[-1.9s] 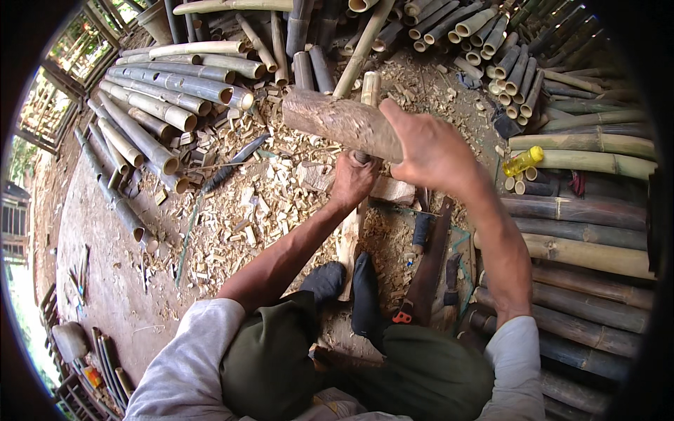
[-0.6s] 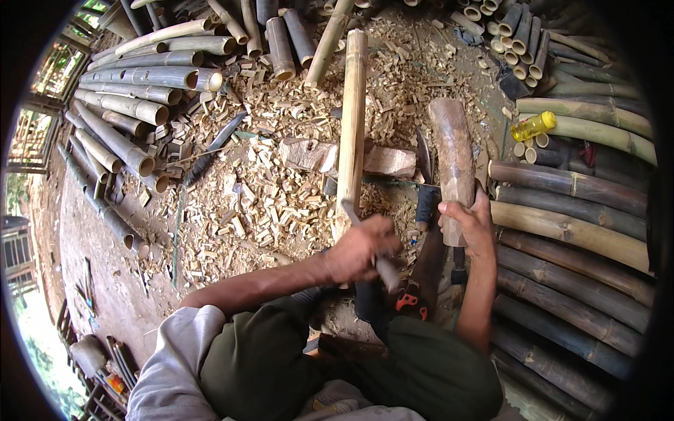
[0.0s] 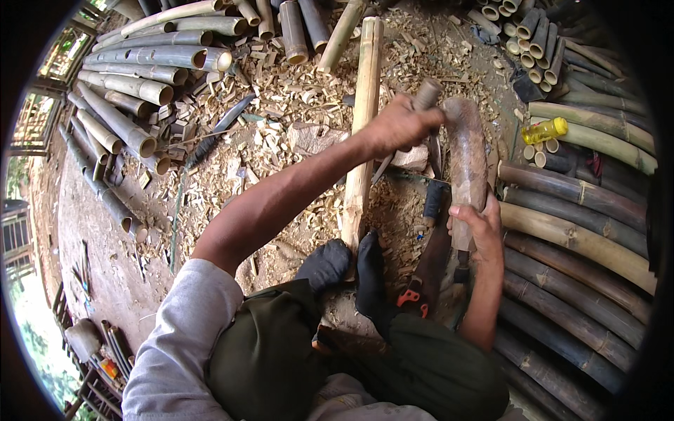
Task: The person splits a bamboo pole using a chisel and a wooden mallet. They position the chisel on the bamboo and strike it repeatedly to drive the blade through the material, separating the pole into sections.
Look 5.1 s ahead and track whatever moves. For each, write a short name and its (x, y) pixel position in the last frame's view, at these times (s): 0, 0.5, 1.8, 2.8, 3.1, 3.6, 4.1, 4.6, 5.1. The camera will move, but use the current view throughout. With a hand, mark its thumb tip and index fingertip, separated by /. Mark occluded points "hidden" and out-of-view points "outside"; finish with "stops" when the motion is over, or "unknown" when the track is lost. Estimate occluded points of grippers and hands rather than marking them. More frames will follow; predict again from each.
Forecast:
wooden mallet: (469, 171) (472, 161) (499, 129) (510, 169) (613, 197) (616, 183) (618, 169) (612, 175) (616, 193)
chisel: (402, 135) (411, 144) (397, 146) (402, 178) (401, 180) (399, 178) (400, 176) (406, 179) (399, 179)
left hand: (450, 120)/(444, 128) (459, 147)/(437, 154) (427, 138)/(420, 137) (445, 185)/(428, 188) (447, 188)/(428, 186) (439, 186)/(425, 184) (442, 178)/(430, 174) (445, 181)/(442, 170) (439, 181)/(429, 176)
right hand: (456, 207)/(462, 184) (458, 196)/(464, 178) (486, 173)/(497, 141) (490, 214)/(499, 186) (594, 190)/(590, 178) (576, 178)/(585, 160) (583, 190)/(584, 172) (559, 204)/(575, 178) (591, 188)/(593, 170)

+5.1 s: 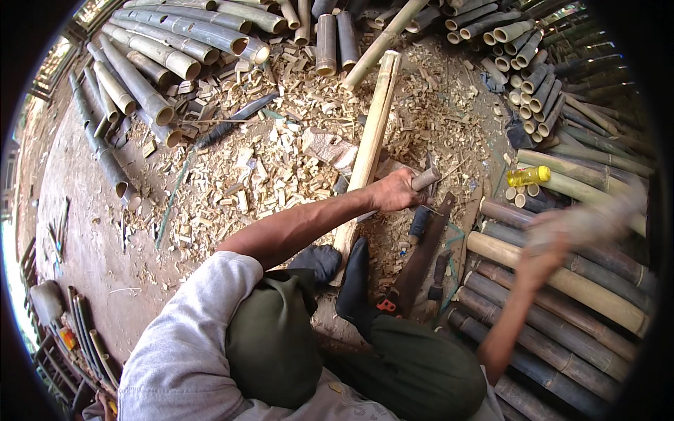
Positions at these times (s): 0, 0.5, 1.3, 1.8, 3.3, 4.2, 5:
wooden mallet: (581, 225) (535, 186) (474, 216) (474, 215) (431, 123) (461, 157) (454, 153)
chisel: (395, 196) (371, 252) (302, 167) (313, 167) (322, 162) (313, 177) (313, 175)
left hand: (430, 202)/(421, 197) (373, 271)/(387, 266) (285, 123)/(300, 135) (305, 126)/(314, 144) (323, 128)/(320, 140) (310, 140)/(315, 156) (310, 136)/(316, 153)
right hand: (559, 219)/(562, 206) (503, 225)/(507, 202) (461, 244)/(452, 229) (460, 244)/(455, 229) (432, 182)/(435, 144) (456, 215)/(465, 174) (452, 214)/(461, 170)

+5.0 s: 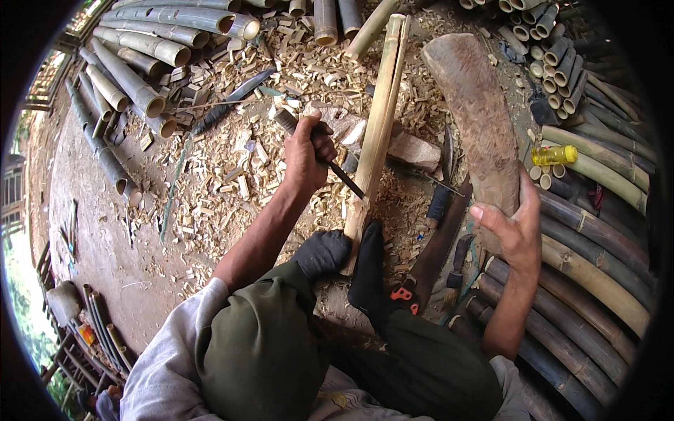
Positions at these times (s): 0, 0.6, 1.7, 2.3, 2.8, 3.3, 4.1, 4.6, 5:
wooden mallet: (484, 132) (403, 103) (484, 92) (465, 148) (475, 147) (492, 109) (535, 117) (505, 145) (477, 180)
chisel: (321, 155) (359, 156) (338, 151) (350, 180) (320, 185) (362, 192) (375, 201) (333, 187) (347, 180)
left hand: (315, 112)/(323, 130) (386, 134)/(373, 154) (344, 117)/(340, 130) (377, 151)/(368, 165) (315, 145)/(322, 160) (390, 184)/(385, 183) (409, 186)/(400, 199) (344, 152)/(343, 168) (366, 158)/(362, 171)
right hand: (481, 206)/(492, 152) (462, 165)/(465, 114) (485, 161)/(492, 106) (458, 167)/(471, 160) (467, 174)/(468, 165) (472, 182)/(487, 134) (502, 189)/(526, 138) (496, 192)/(503, 165) (470, 203)/(475, 195)

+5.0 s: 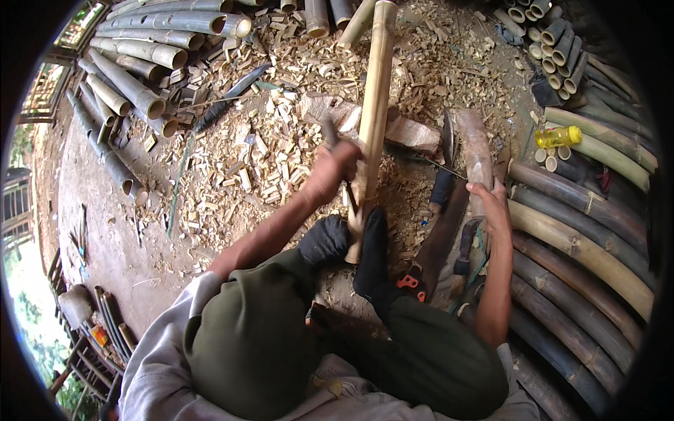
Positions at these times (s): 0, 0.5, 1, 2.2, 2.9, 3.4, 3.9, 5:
wooden mallet: (477, 160) (474, 150) (472, 142) (557, 125) (436, 140) (453, 135) (463, 177) (467, 184)
chisel: (341, 166) (362, 201) (370, 181) (383, 209) (370, 208) (338, 192) (317, 190) (269, 173)
left hand: (359, 143)/(356, 157) (400, 199)/(388, 206) (420, 179)/(414, 188) (412, 212)/(412, 208) (402, 205)/(397, 207) (360, 166)/(353, 176) (325, 152)/(321, 168) (281, 170)/(272, 165)
right hand: (471, 184)/(476, 176) (469, 185)/(475, 165) (466, 187)/(474, 159) (512, 194)/(523, 154) (472, 210)/(493, 157) (469, 208)/(476, 163) (457, 201)/(478, 188) (345, 255)/(356, 260)

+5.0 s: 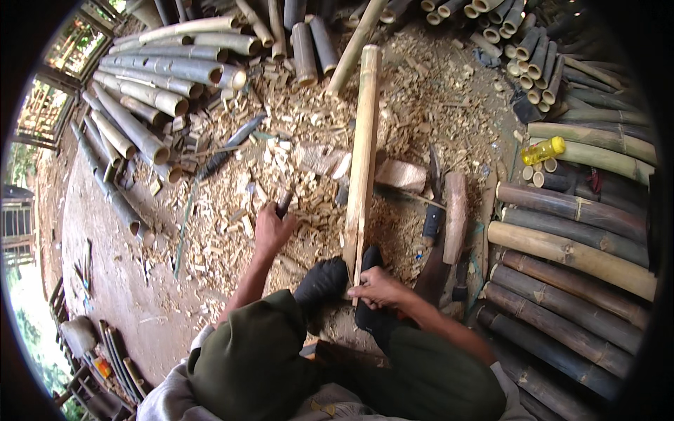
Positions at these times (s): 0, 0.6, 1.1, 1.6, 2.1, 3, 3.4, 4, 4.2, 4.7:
wooden mallet: (455, 216) (455, 216) (455, 216) (455, 216) (455, 216) (455, 216) (455, 216) (454, 212) (467, 221) (488, 200)
chisel: (276, 219) (281, 232) (281, 232) (281, 232) (281, 232) (281, 232) (278, 224) (360, 219) (382, 233) (380, 241)
pale split bamboo pole: (363, 168) (365, 187) (368, 187) (364, 189) (368, 193) (348, 201) stops
thin bamboo strip: (368, 179) (363, 190) (368, 196) (367, 194) (414, 134) hidden hidden hidden hidden hidden
left hand: (287, 215)/(277, 210) (360, 250)/(347, 254) (362, 238)/(365, 252) (367, 237)/(368, 254) (379, 285)/(379, 306) (273, 178)/(269, 175) (286, 209)/(275, 199) (403, 214)/(399, 212) (425, 238)/(415, 237) (425, 243)/(414, 243)
right hand: (349, 292)/(359, 297) (338, 318)/(349, 317) (350, 330)/(360, 334) (349, 337)/(356, 337) (350, 347)/(352, 336) (386, 263)/(394, 263) (376, 212)/(387, 208) (446, 217)/(474, 205) (458, 218)/(480, 210) (489, 221)/(490, 188)

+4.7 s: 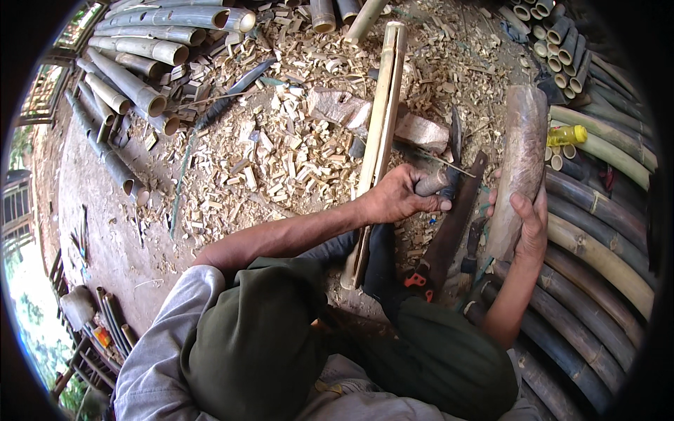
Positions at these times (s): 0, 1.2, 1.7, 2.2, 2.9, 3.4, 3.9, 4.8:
wooden mallet: (521, 171) (535, 154) (573, 154) (544, 159) (436, 196) (527, 170) (520, 175) (519, 154)
chisel: (403, 200) (404, 206) (377, 271) (401, 211) (388, 220) (379, 260) (342, 152) (352, 35)
left hand: (448, 208)/(435, 206) (435, 216)/(419, 212) (378, 289)/(388, 285) (448, 219)/(430, 220) (432, 228)/(426, 227) (407, 284)/(395, 285) (387, 158)/(359, 155) (323, 13)/(346, 24)
right hand: (519, 194)/(518, 158) (480, 212)/(503, 138) (541, 194)/(584, 137) (525, 204)/(560, 143) (467, 244)/(487, 164) (511, 224)/(550, 151) (502, 223)/(538, 154) (500, 200)/(538, 139)

